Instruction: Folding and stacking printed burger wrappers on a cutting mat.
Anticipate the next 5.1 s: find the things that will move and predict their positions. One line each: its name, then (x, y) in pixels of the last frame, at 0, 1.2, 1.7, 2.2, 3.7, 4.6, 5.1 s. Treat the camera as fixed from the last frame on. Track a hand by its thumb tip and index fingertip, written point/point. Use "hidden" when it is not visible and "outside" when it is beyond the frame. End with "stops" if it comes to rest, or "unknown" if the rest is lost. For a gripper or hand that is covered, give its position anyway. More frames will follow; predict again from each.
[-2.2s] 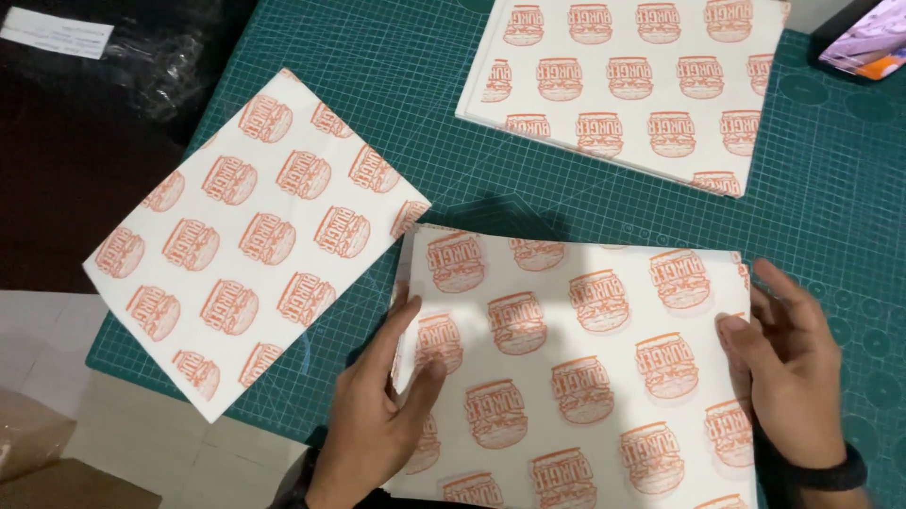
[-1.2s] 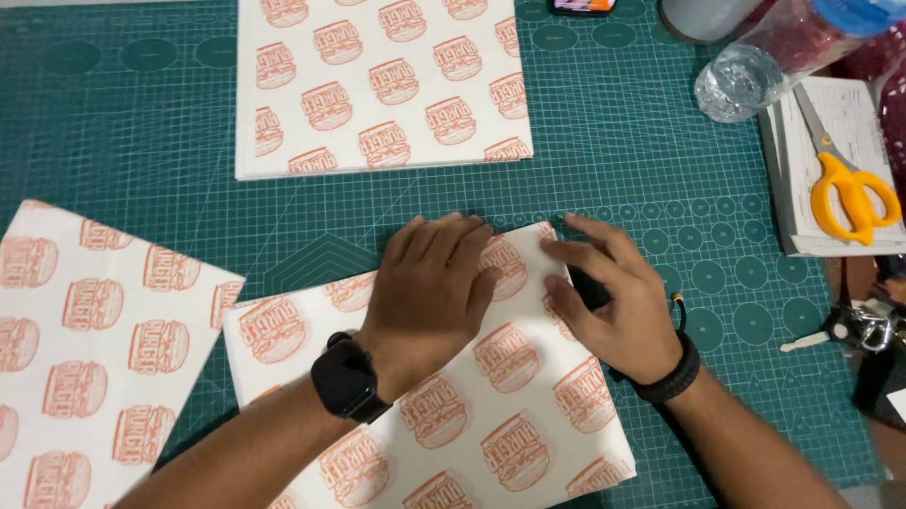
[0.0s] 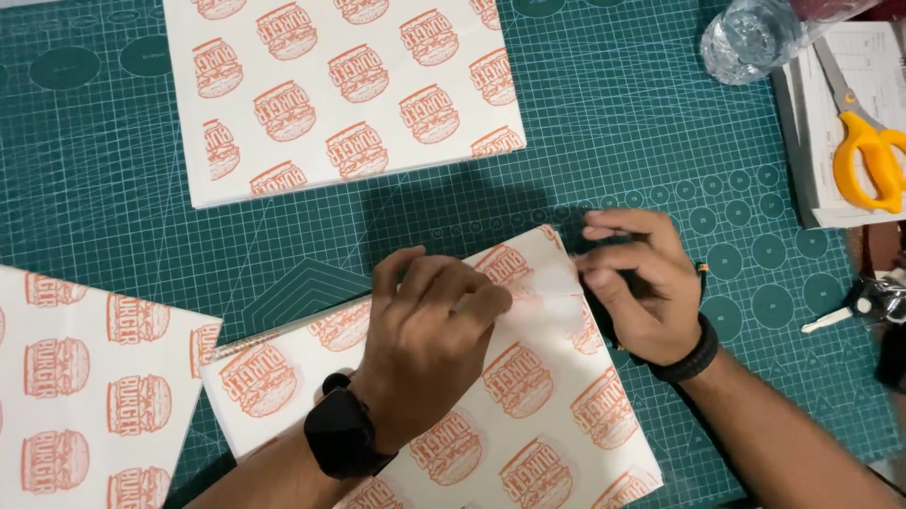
left hand: (480, 288)/(498, 308) (488, 303)/(499, 314) (477, 303)/(502, 299) (478, 303)/(501, 297) (479, 307)/(495, 314) (477, 313)/(499, 292) (480, 299)/(495, 311)
right hand: (596, 270)/(581, 261) (582, 264)/(568, 269) (586, 259)/(570, 249) (565, 255)/(559, 238) (576, 258)/(566, 260) (570, 251)/(564, 239) (592, 257)/(583, 247)

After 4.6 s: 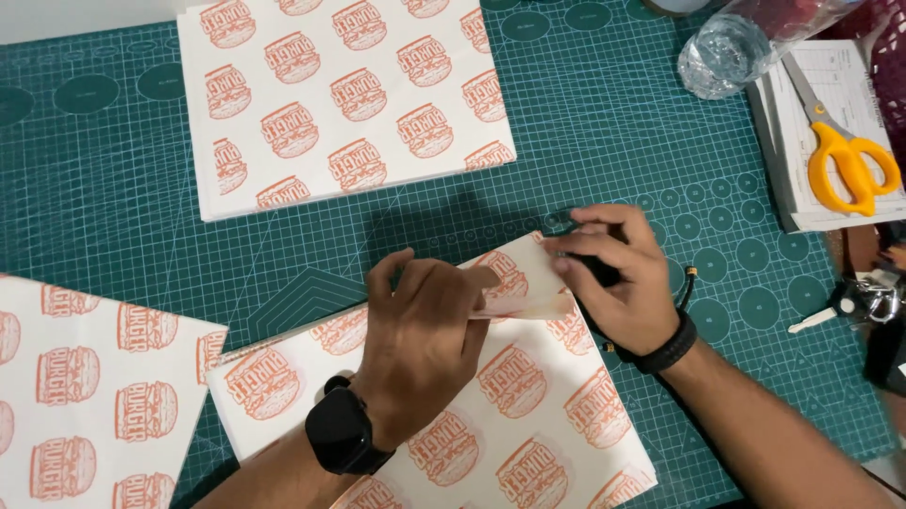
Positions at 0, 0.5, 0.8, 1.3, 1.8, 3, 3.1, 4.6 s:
left hand: (471, 315)/(491, 294) (473, 301)/(488, 312) (477, 298)/(489, 310) (481, 294)/(490, 310) (475, 301)/(495, 313) (473, 306)/(488, 316) (477, 298)/(488, 316) (469, 308)/(486, 310)
right hand: (560, 256)/(554, 244) (580, 260)/(572, 251) (562, 277)/(565, 281) (557, 285)/(566, 279) (555, 262)/(546, 249) (557, 268)/(550, 270) (578, 273)/(564, 265) (567, 267)/(552, 265)

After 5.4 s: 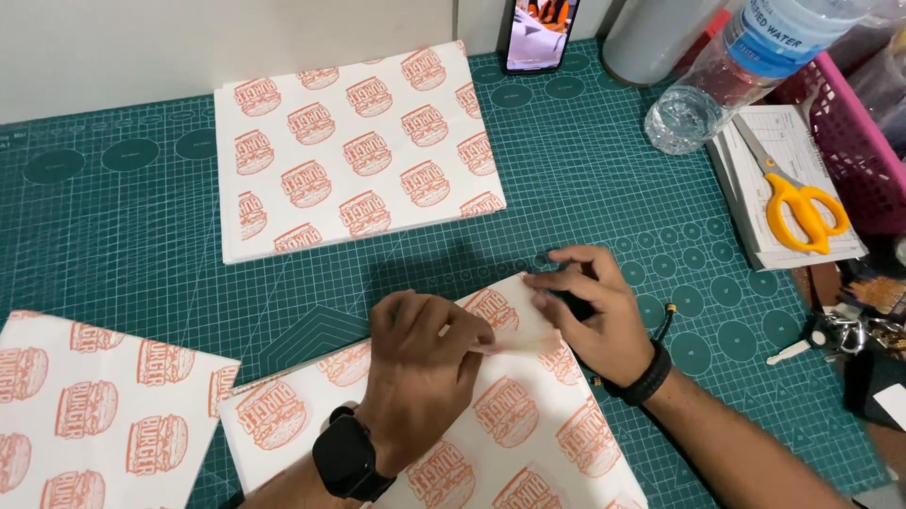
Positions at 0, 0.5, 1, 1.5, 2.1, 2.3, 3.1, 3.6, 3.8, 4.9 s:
right hand: (539, 295)/(531, 280) (542, 299)/(535, 291) (541, 301)/(534, 295) (542, 299)/(532, 297) (550, 297)/(538, 300) (557, 295)/(544, 278) (555, 304)/(542, 308) (544, 294)/(533, 279) (545, 294)/(535, 281) (540, 300)/(532, 290)

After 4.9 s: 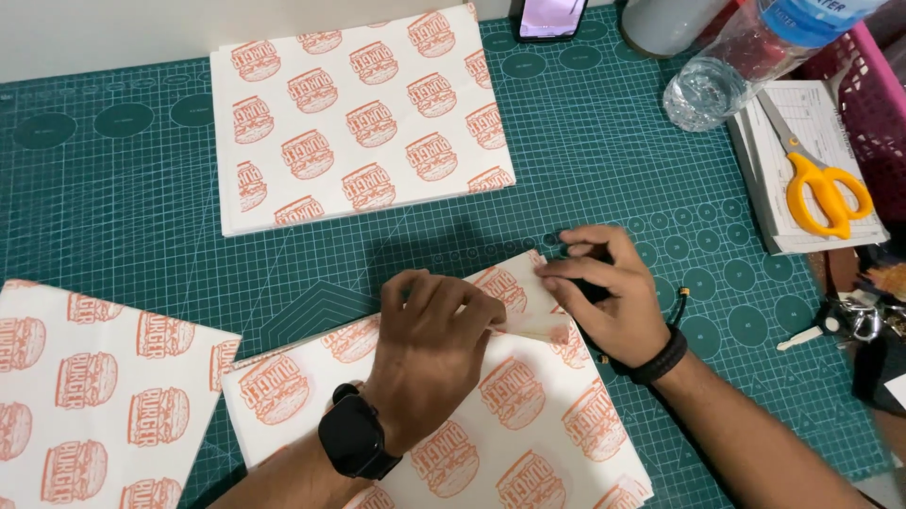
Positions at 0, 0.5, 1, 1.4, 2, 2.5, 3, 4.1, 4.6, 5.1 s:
left hand: (476, 313)/(493, 328) (487, 309)/(498, 321) (482, 314)/(492, 320) (489, 309)/(496, 314) (475, 317)/(489, 305) (478, 315)/(490, 305) (479, 318)/(471, 326) (477, 320)/(489, 325) (473, 320)/(491, 326) (475, 317)/(495, 316)
right hand: (550, 280)/(543, 270) (550, 278)/(544, 267) (551, 279)/(541, 267) (570, 277)/(558, 264) (552, 280)/(541, 266) stops

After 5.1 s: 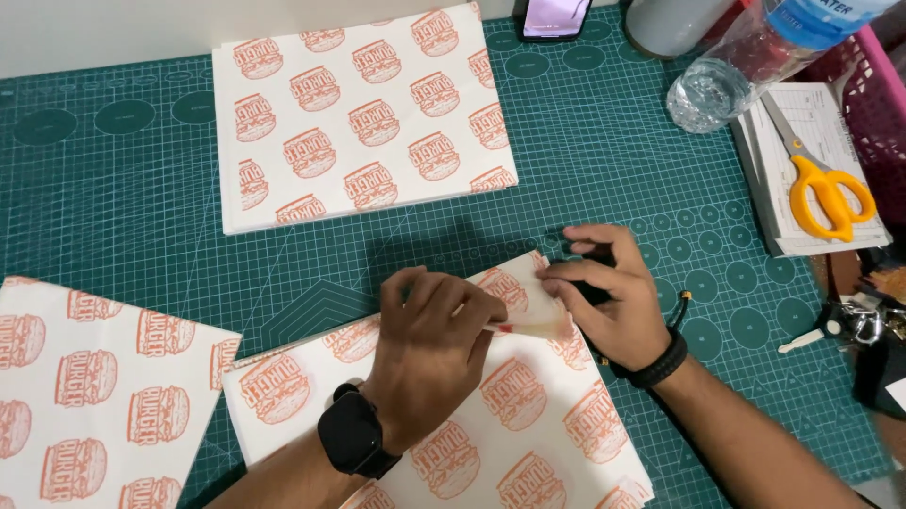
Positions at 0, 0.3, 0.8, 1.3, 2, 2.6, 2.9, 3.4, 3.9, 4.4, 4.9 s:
left hand: (478, 317)/(497, 316) (495, 312)/(492, 318) (492, 309)/(496, 315) (482, 313)/(496, 323) (479, 317)/(489, 326) (474, 318)/(493, 318) (482, 317)/(491, 303) (486, 313)/(489, 317) (477, 319)/(490, 327) stops
right hand: (552, 281)/(544, 273) (581, 277)/(566, 264) (583, 277)/(567, 265) (580, 281)/(565, 268) (550, 279)/(544, 271) (557, 282)/(550, 280) (555, 277)/(548, 266) (563, 277)/(556, 262) (574, 287)/(563, 274) (559, 288)/(560, 290) (552, 296)/(565, 293)

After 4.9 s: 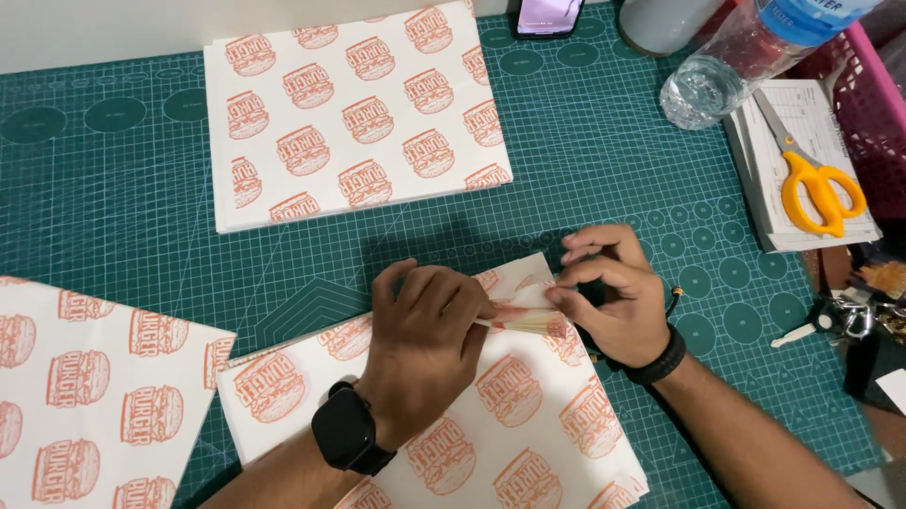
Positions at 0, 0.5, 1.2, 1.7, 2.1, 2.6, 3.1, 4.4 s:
stack of burger-print wrappers: (432, 427) (430, 425) (432, 423) (434, 424) (432, 423) (432, 422) (431, 422) (419, 467)
left hand: (472, 312)/(482, 318) (474, 308)/(480, 319) (477, 312)/(483, 320) (475, 314)/(482, 319) (477, 307)/(482, 321) (479, 306)/(480, 316) (487, 309)/(483, 300) (489, 366)/(493, 364)
right hand: (547, 292)/(560, 289) (551, 288)/(561, 286) (553, 289)/(561, 288) (554, 291)/(560, 288) (553, 291)/(562, 290) (555, 294)/(561, 294) (557, 292)/(562, 292) (591, 372)/(540, 345)

